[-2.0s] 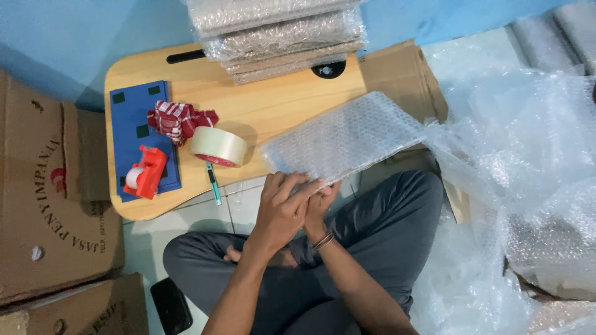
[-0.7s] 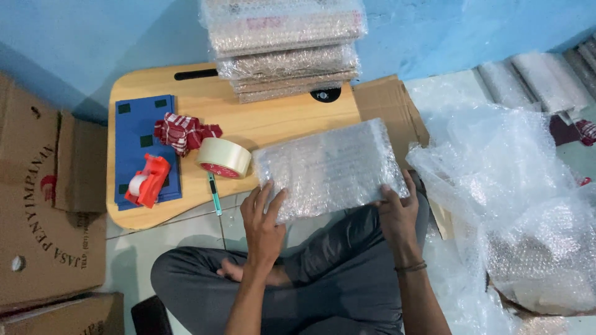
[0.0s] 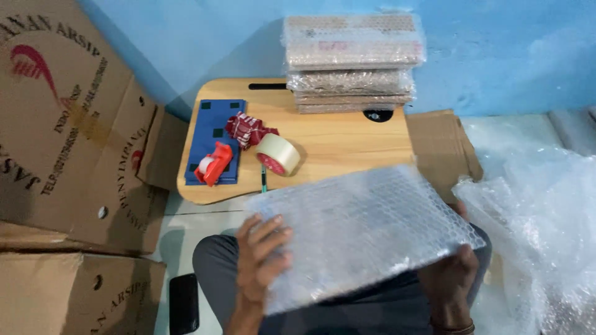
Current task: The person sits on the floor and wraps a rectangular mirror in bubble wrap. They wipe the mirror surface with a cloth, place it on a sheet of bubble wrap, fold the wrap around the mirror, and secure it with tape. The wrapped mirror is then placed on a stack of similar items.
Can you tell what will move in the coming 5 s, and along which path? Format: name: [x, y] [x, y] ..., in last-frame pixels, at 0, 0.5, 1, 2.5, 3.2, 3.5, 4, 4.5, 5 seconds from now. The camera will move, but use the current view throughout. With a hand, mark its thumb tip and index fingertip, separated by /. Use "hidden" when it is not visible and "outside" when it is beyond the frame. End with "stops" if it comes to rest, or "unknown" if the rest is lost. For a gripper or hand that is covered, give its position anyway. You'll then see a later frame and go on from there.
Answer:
flat bubble-wrapped package: [359, 234] [183, 112] [212, 89] [235, 92] stops
red tape dispenser: [214, 164] [214, 164] [214, 164] [200, 148] [306, 127] stops
left hand: [289, 261]/[289, 259] [92, 139]/[90, 146] [162, 62]/[149, 77] [212, 162]/[184, 136] [292, 135]/[297, 121] [291, 109]/[295, 91] [238, 152]/[194, 134] [234, 154]/[194, 137] [233, 154]/[195, 141]
right hand: [463, 248]/[454, 201] [370, 184]/[377, 174] [342, 163]/[351, 158] [346, 165]/[356, 157] stops

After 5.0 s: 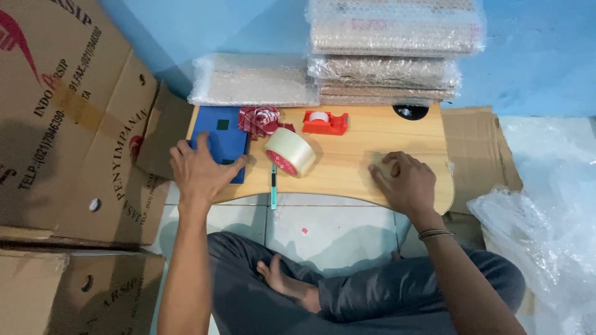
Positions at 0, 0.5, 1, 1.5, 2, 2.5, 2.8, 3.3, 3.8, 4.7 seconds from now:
bubble wrap sheet: [540, 223] [540, 223] [540, 223] outside outside [531, 167] [458, 158] [329, 111] [374, 144] [379, 176]
left hand: [245, 155]/[205, 136] [233, 161]/[201, 142] [486, 286]/[490, 270] [521, 265]/[528, 228] [539, 268]/[579, 206] [465, 207]/[476, 183] [443, 182]/[442, 175] [347, 159]/[350, 138] [346, 153]/[340, 144] [338, 180]/[354, 173]
right hand: [371, 170]/[386, 165] [405, 160]/[406, 166] [562, 269]/outside outside outside outside [525, 242]/[522, 228] [536, 205]/[538, 188] [428, 168]/[425, 169] [451, 171]/[439, 159]

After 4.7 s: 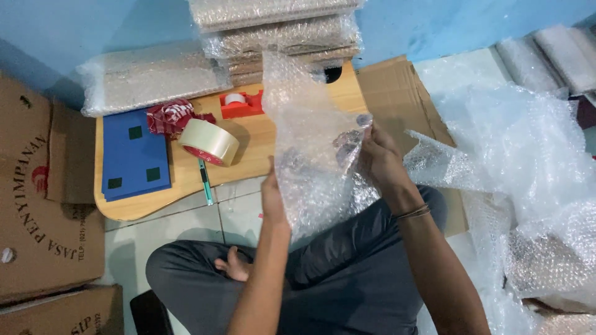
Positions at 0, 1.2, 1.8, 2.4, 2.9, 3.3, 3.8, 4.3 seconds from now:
bubble wrap sheet: [315, 149] [343, 172] [325, 167] [338, 152] [333, 151] [333, 141] [333, 134] [325, 136]
left hand: [271, 164]/[286, 153] [300, 177]/[298, 142] [283, 185]/[267, 154] [280, 187]/[264, 156] [278, 164]/[267, 148] [326, 127]/[334, 112] [323, 135]/[310, 109] [319, 136]/[293, 110]
right hand: [363, 127]/[351, 119] [411, 147]/[389, 144] [423, 143]/[398, 164] [404, 139]/[397, 115] [396, 141]/[394, 143] [387, 145]/[389, 147] [392, 134]/[404, 137] [344, 107]/[345, 95]

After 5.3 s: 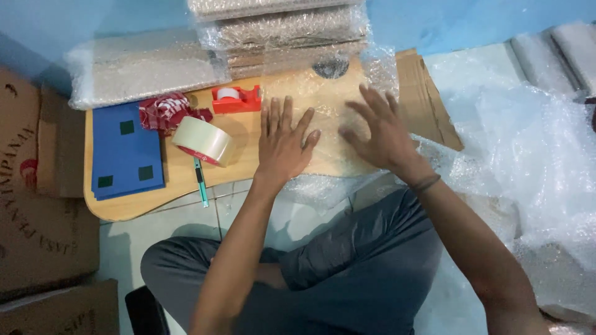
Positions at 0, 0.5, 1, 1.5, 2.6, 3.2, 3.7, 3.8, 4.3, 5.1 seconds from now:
bubble wrap sheet: [331, 126] [336, 124] [341, 126] [340, 105] [311, 108] [314, 109] [299, 98] stops
blue-backed rectangular mirror: [127, 148] [127, 148] [127, 148] [127, 148] [127, 148] [127, 148] [127, 148] [127, 148] [127, 148] [111, 154]
left hand: [320, 132]/[312, 111] [287, 113]/[279, 94] [285, 102]/[269, 78] [275, 85]/[270, 78] [314, 146]/[308, 116] [309, 141]/[304, 115] [234, 154]/[209, 134] [154, 148]/[130, 136] [169, 156]/[107, 144] [139, 186]/[75, 173]
right hand: [341, 131]/[347, 101] [375, 103]/[392, 108] [384, 97]/[387, 96] [401, 88]/[414, 65] [329, 139]/[333, 113] [328, 153]/[327, 127] [326, 153]/[324, 126] [326, 154]/[323, 126] [327, 150]/[324, 126] [330, 151]/[329, 126]

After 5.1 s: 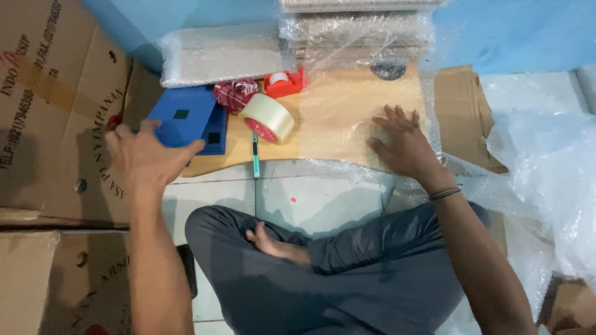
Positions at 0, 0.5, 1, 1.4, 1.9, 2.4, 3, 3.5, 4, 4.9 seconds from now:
blue-backed rectangular mirror: [184, 115] [154, 128] [365, 115] [377, 110] [369, 127] [366, 129] stops
red and white checked cloth: [236, 94] [236, 94] [236, 94] [236, 94] [236, 94] [236, 94] [236, 94] [241, 89] [225, 85] [402, 135]
left hand: [203, 146]/[153, 127] [127, 200]/[126, 154] [327, 112]/[342, 124] [327, 106]/[331, 104] [326, 124]/[310, 107] [328, 132]/[314, 125] [311, 130]/[307, 130] [230, 75]/[236, 63] [210, 85]/[211, 77] [408, 146]/[405, 135]
right hand: [373, 144]/[375, 121] [377, 126]/[382, 103] [438, 100]/[434, 94] [435, 118]/[431, 123] [417, 135]/[421, 137] [413, 133]/[421, 137] [415, 137]/[425, 134] [392, 148]/[399, 144] [408, 151]/[418, 147] [427, 161]/[421, 161]

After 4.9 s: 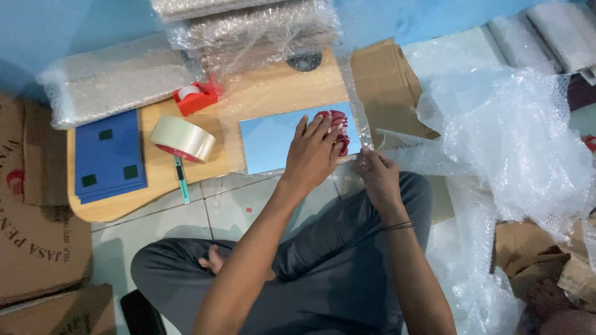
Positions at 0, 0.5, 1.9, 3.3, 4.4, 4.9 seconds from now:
red and white checked cloth: [337, 130] [354, 134] [345, 123] [307, 116] [318, 137] [272, 124]
left hand: [341, 143]/[337, 131] [357, 144]/[354, 135] [343, 135]/[344, 131] [304, 129]/[304, 126] [317, 145]/[314, 146] [269, 143]/[268, 127]

